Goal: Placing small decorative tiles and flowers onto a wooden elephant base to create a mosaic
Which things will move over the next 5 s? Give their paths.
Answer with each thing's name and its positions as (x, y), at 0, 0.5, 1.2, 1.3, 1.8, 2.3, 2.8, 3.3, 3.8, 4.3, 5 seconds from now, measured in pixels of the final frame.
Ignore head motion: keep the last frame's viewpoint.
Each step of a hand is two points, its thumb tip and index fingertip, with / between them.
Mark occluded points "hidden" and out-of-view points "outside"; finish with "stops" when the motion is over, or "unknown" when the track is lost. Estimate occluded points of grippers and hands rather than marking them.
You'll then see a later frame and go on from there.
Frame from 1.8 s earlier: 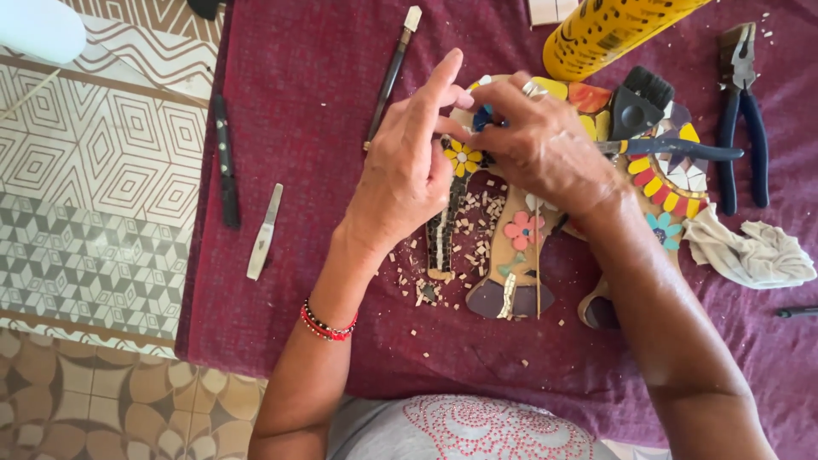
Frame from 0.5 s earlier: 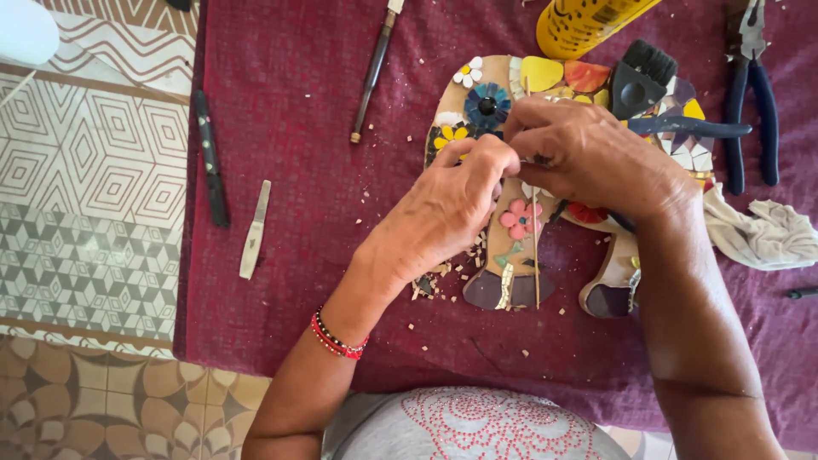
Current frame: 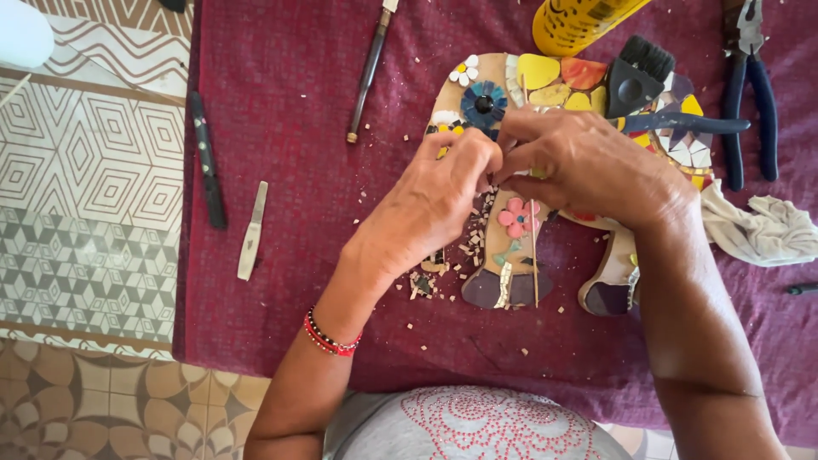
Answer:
small dark mosaic tile: hidden hidden hidden hidden hidden hidden (468, 138) (463, 132) (456, 130) (458, 121) (458, 115)
left hand: (463, 170)/(491, 174) (444, 161)/(467, 144) (422, 155)/(468, 101) (425, 154)/(469, 98) (420, 144)/(449, 81) (406, 140)/(426, 72) (457, 136)/(452, 81) (455, 131)/(438, 76) (453, 131)/(423, 68) (443, 124)/(419, 88) (401, 149)/(397, 62)
right hand: (496, 186)/(503, 178) (481, 204)/(476, 202) (458, 216)/(464, 211) (458, 221)/(465, 215) (448, 227)/(468, 211) (462, 194)/(473, 200) (473, 136)/(471, 135) (488, 114)/(483, 111) (469, 135)/(459, 127) (483, 108)/(458, 110) (467, 113)/(465, 111)

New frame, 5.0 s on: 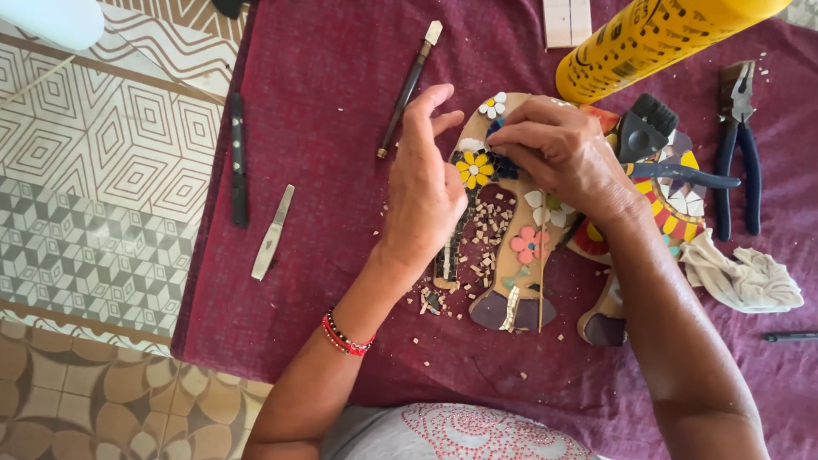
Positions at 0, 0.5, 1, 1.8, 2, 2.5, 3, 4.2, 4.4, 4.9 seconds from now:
left hand: (432, 168)/(444, 89) (450, 164)/(463, 93) (449, 167)/(464, 93) (458, 176)/(472, 95) (456, 172)/(471, 94) (452, 171)/(462, 90) (439, 171)/(456, 86) (438, 166)/(445, 83) (446, 165)/(454, 81) (460, 183)/(482, 118)
right hand: (496, 142)/(494, 140) (491, 146)/(486, 137) (497, 145)/(484, 132) (507, 156)/(491, 146) (502, 156)/(487, 144) (503, 149)/(489, 150) (504, 147)/(490, 148) (512, 140)/(493, 151) (513, 145)/(490, 148) (503, 197)/(504, 191)

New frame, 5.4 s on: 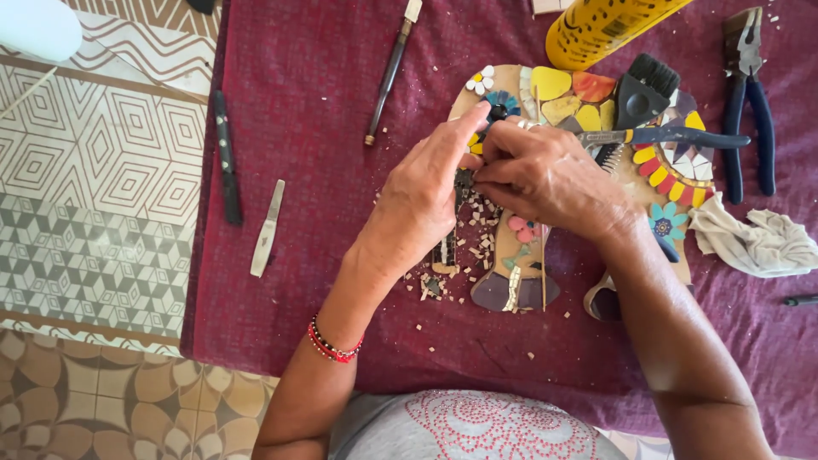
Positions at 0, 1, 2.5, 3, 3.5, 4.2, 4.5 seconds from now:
small dark mosaic tile: hidden (481, 163) (449, 112) (445, 122) stops
left hand: (444, 165)/(482, 113) (477, 170)/(465, 100) (441, 120)/(417, 59) (410, 137)/(409, 66) (416, 147)/(411, 70) (416, 150)/(413, 69) (417, 150)/(418, 71)
right hand: (476, 181)/(484, 180) (491, 164)/(486, 156) (455, 107)/(455, 106) (457, 108)/(450, 114) (457, 113)/(446, 118) (459, 113)/(450, 111) (458, 122)/(457, 118)

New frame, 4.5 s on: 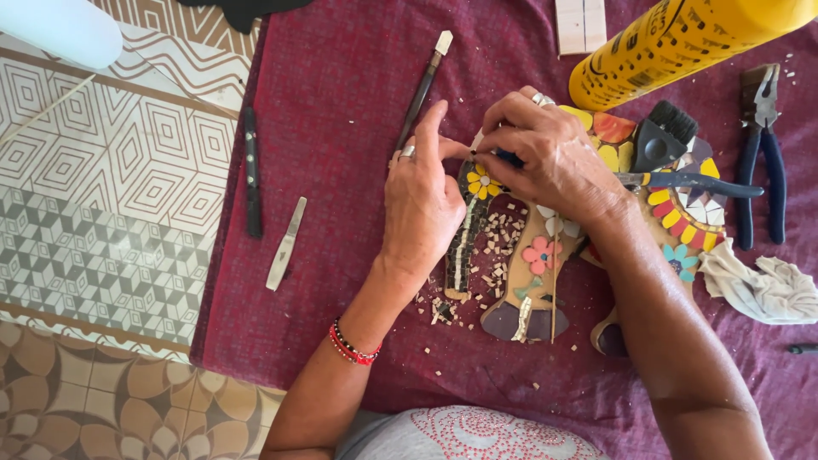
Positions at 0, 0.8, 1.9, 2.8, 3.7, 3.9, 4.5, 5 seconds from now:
left hand: (438, 178)/(447, 105) (435, 180)/(450, 108) (429, 180)/(445, 110) (430, 183)/(443, 111) (430, 180)/(447, 110) (471, 182)/(492, 123) (429, 175)/(446, 107) (439, 168)/(451, 107)
right hand: (480, 155)/(480, 150) (491, 158)/(472, 157) (491, 157)/(466, 155) (491, 158)/(466, 156) (502, 158)/(478, 159) (515, 190)/(519, 192) (509, 211)/(516, 207) (514, 207)/(519, 203)

